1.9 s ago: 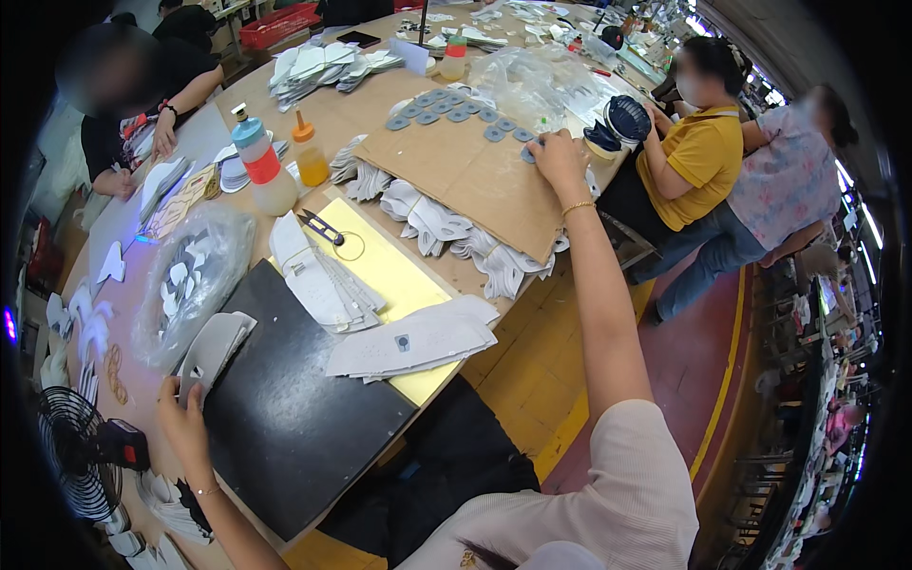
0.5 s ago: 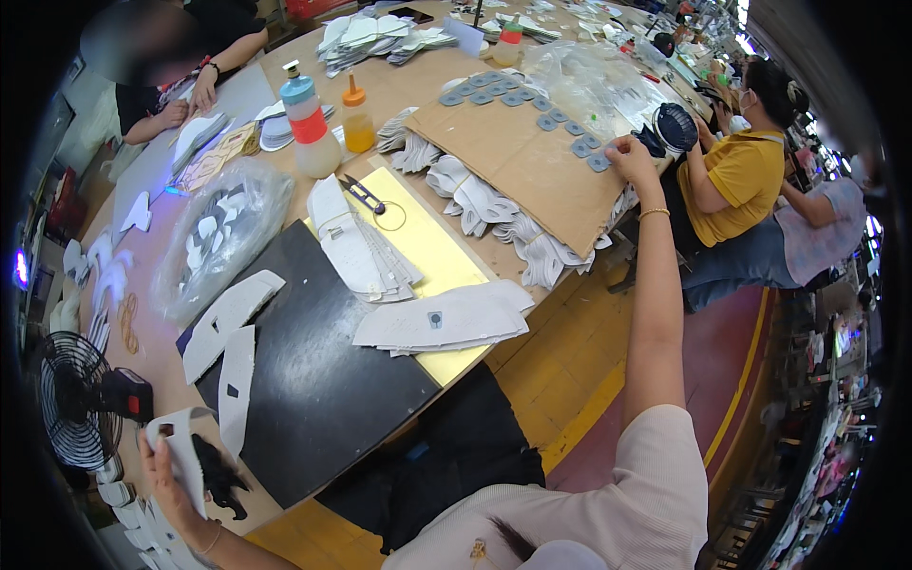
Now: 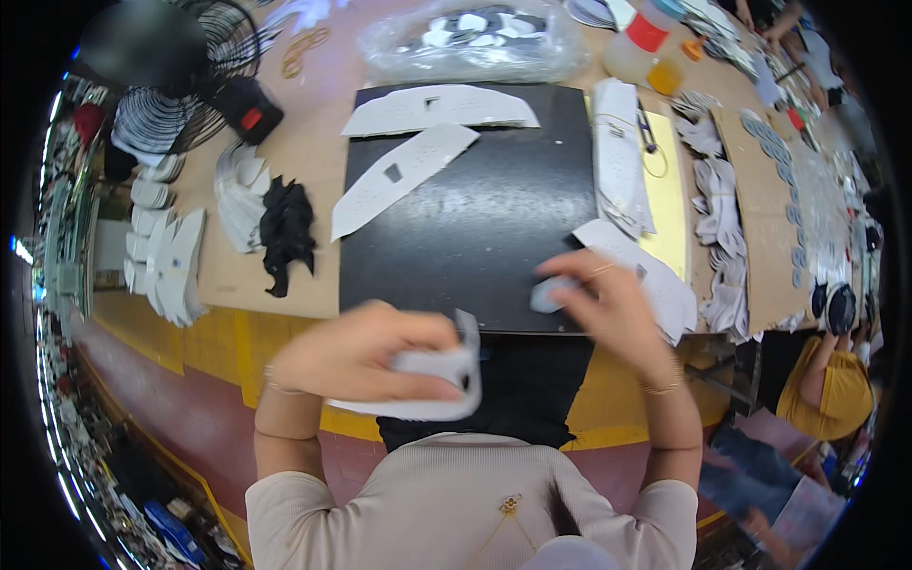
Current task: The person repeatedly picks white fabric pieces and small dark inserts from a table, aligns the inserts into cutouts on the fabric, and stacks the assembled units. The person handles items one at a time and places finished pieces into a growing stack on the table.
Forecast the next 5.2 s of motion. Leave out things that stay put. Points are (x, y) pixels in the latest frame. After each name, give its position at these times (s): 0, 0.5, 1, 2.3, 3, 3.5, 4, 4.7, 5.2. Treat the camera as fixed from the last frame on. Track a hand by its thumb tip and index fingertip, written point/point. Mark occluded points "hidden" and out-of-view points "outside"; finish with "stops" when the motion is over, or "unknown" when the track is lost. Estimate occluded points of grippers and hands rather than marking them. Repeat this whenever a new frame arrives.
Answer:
white fabric piece with cutout: (445, 382) (503, 408) (481, 311) (486, 301) (487, 300) (486, 300) (487, 297) (483, 293) (480, 290)
small blue-grey logo insert: (550, 295) (478, 287) stops
left hand: (458, 402)/(447, 372) (490, 415)/(493, 402) (445, 302)/(444, 280) (463, 307)/(460, 286) (462, 306)/(459, 286) (461, 303)/(460, 284) (459, 312)/(464, 288) (466, 343)/(483, 302) (377, 173)/(356, 146)
right hand: (554, 295)/(544, 269) (516, 415)/(505, 372) (520, 302)/(520, 291) (509, 304)/(514, 287) (509, 303)/(514, 288) (509, 302)/(513, 286) (512, 302)/(502, 283) (518, 305)/(486, 273) (504, 292)/(509, 271)

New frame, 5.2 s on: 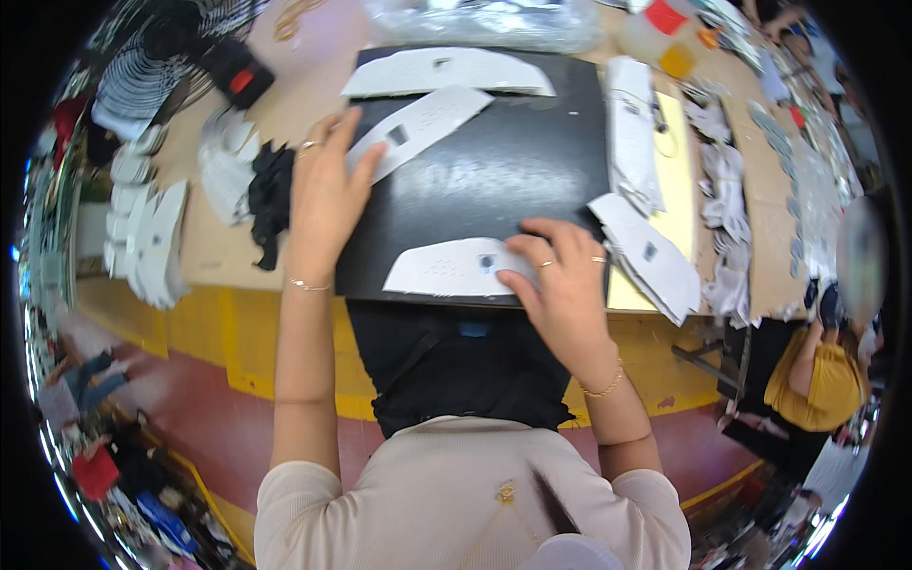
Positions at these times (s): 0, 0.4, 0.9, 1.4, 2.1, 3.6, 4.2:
white fabric piece with cutout: (482, 268) (633, 273) (650, 248) stops
white fabric piece with cutout: (402, 135) (397, 141) (371, 145) (477, 343) (528, 370) (508, 269) (507, 267)
small blue-grey logo insert: (487, 262) (636, 274) (655, 253) stops
small blue-grey logo insert: hidden (809, 266) (789, 263) (800, 249) (498, 246) stops
left hand: (374, 143)/(353, 114) (360, 150)/(344, 140) (330, 145)/(329, 140) (437, 372)/(450, 343) (489, 377)/(510, 362) (484, 276)/(472, 257) (483, 273)/(472, 255)
right hand: (509, 271)/(514, 248) (658, 285)/(667, 268) (782, 258)/(791, 266) (800, 250)/(803, 251) (532, 368)/(526, 333) (528, 267)/(538, 246) (526, 263)/(538, 243)

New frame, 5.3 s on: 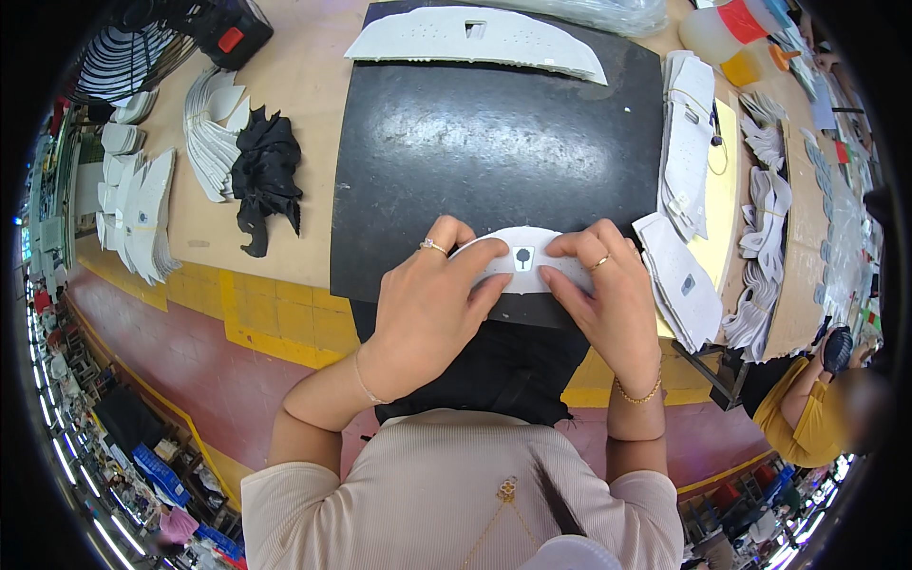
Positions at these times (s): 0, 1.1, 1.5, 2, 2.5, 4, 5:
white fabric piece with cutout: (523, 264) (521, 256) (520, 254) (639, 300) (680, 286) stops
white fabric piece with cutout: (476, 36) (476, 36) (476, 36) (476, 36) (480, 32) (493, 345) (504, 350)
small blue-grey logo insert: (523, 258) (521, 252) (523, 252) (651, 307) (684, 287) stops
small blue-grey logo insert: hidden hidden hidden (823, 297) (823, 297) (773, 236) (508, 262)
left hand: (501, 279)/(495, 254) (493, 303)/(502, 268) (480, 319)/(504, 258) (430, 36)/(416, 7) (417, 43)/(410, 13) (477, 400)/(465, 379) (484, 346)/(480, 329)
right hand: (549, 270)/(557, 250) (551, 290)/(543, 241) (538, 264)/(545, 212) (670, 315)/(686, 290) (819, 289)/(821, 291) (778, 232)/(782, 221) (541, 359)/(557, 343)

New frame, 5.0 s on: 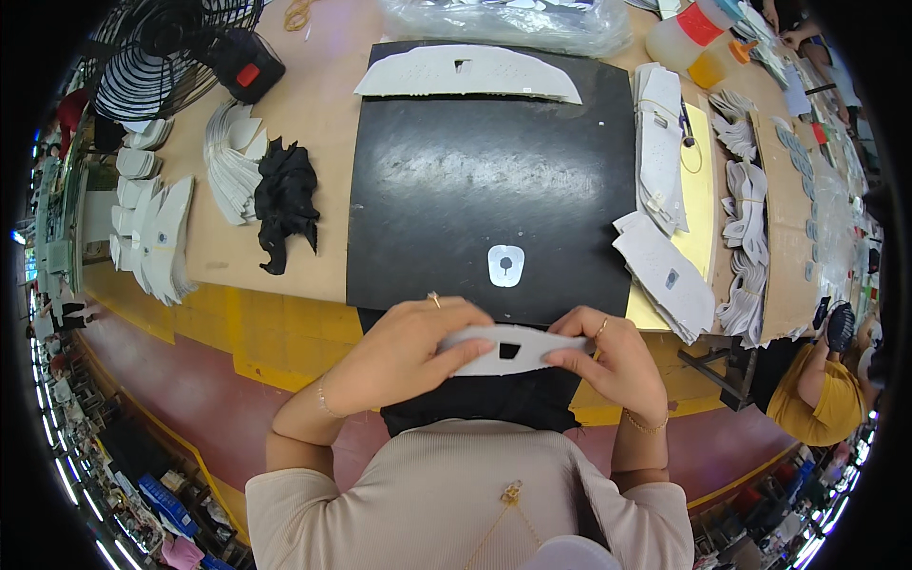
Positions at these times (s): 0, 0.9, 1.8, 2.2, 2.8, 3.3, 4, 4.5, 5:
white fabric piece with cutout: (509, 351) (511, 280) (509, 280) (509, 280) (509, 279) (509, 275) (507, 269) (503, 280) (673, 271)
small blue-grey logo insert: (504, 265) (504, 265) (504, 265) (504, 265) (506, 267) (507, 267) (507, 264) (509, 283) (678, 270)
left hand: (490, 344)/(486, 329) (485, 292)/(479, 268) (485, 289)/(478, 267) (486, 289)/(479, 267) (486, 286)/(484, 264) (480, 283)/(491, 255) (473, 312)/(489, 267) (427, 72)/(425, 47) (409, 64)/(406, 49)
right hand: (544, 358)/(558, 342) (533, 282)/(551, 266) (530, 287)/(551, 273) (531, 286)/(552, 272) (532, 279)/(547, 267) (536, 283)/(525, 262) (541, 281)/(523, 244) (540, 286)/(539, 281) (788, 275)/(792, 271)

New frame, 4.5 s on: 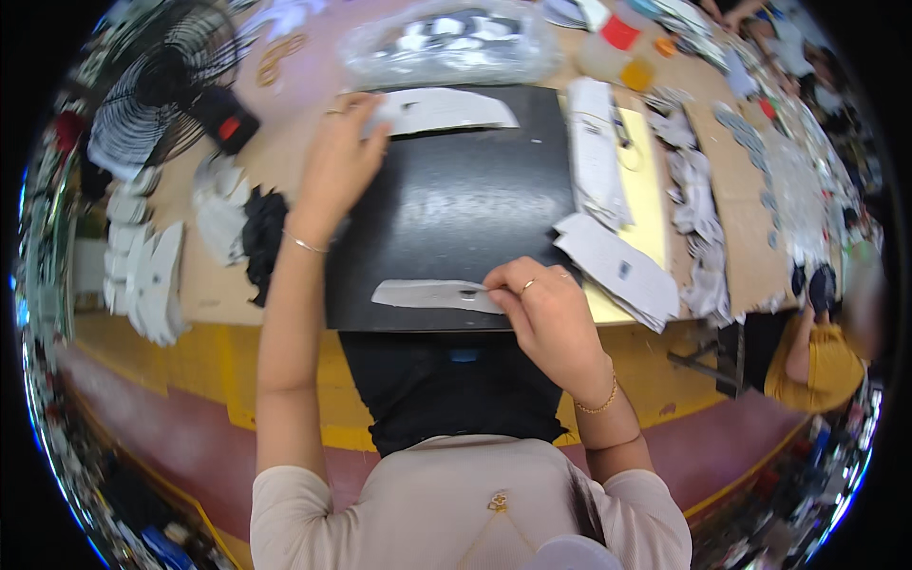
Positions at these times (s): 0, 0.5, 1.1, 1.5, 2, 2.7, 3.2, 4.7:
white fabric piece with cutout: (465, 295) (625, 263) stops
white fabric piece with cutout: (418, 110) (407, 114) (332, 206) (515, 433) (496, 379) (473, 300) stops
small blue-grey logo insert: (469, 295) (629, 261) stops
small blue-grey logo insert: (772, 239) (772, 239) (783, 236) (477, 288) (462, 286) stops
left hand: (381, 119)/(378, 97) (367, 114)/(363, 100) (295, 220)/(311, 189) (446, 445)/(483, 430) (449, 372)/(463, 361) (452, 317)/(438, 295) stops
right hand: (496, 293)/(494, 288) (752, 247)/(756, 242) (783, 234)/(786, 234) (481, 287)/(479, 267) (521, 412)/(503, 367) (489, 307)/(494, 294) (486, 305)/(494, 298) (486, 305)/(495, 302)

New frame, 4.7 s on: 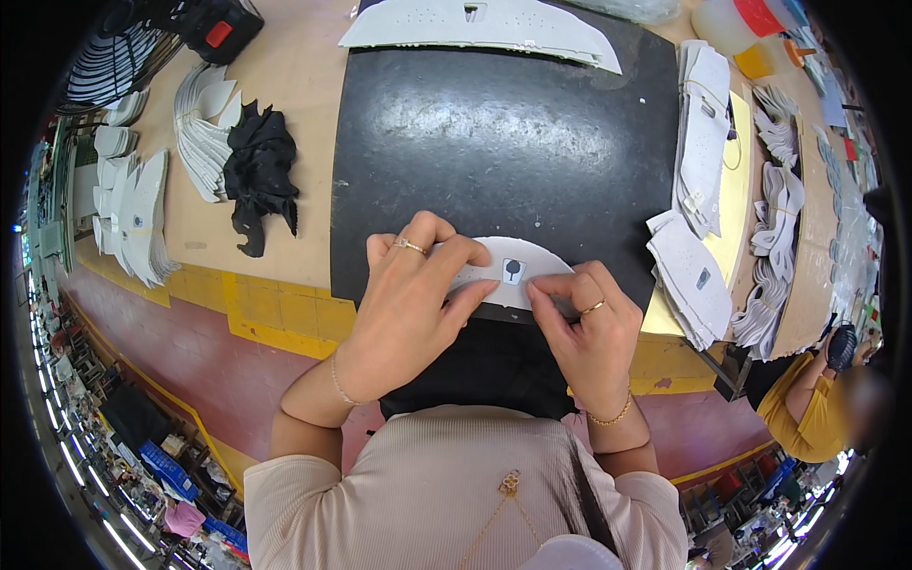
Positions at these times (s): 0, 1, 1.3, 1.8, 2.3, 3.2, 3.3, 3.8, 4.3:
white fabric piece with cutout: (512, 275) (512, 274) (513, 274) (513, 273) (514, 270) (515, 265) (516, 262) (517, 287) (709, 287)
white fabric piece with cutout: (475, 21) (475, 21) (475, 21) (475, 21) (475, 21) (475, 21) (475, 21) (475, 21) (449, 16)
left hand: (484, 290)/(476, 263) (484, 288)/(479, 261) (484, 286)/(483, 261) (485, 291)/(492, 262) (474, 308)/(490, 269) (471, 328)/(502, 292) (475, 336)/(501, 297) (441, 34)/outside (407, 14)/outside
right hand: (533, 288)/(546, 290) (532, 287)/(545, 289) (532, 285)/(544, 283) (531, 282)/(535, 263) (557, 304)/(542, 265) (558, 319)/(531, 274) (557, 314)/(538, 273) (553, 304)/(558, 302) (817, 268)/(820, 261)

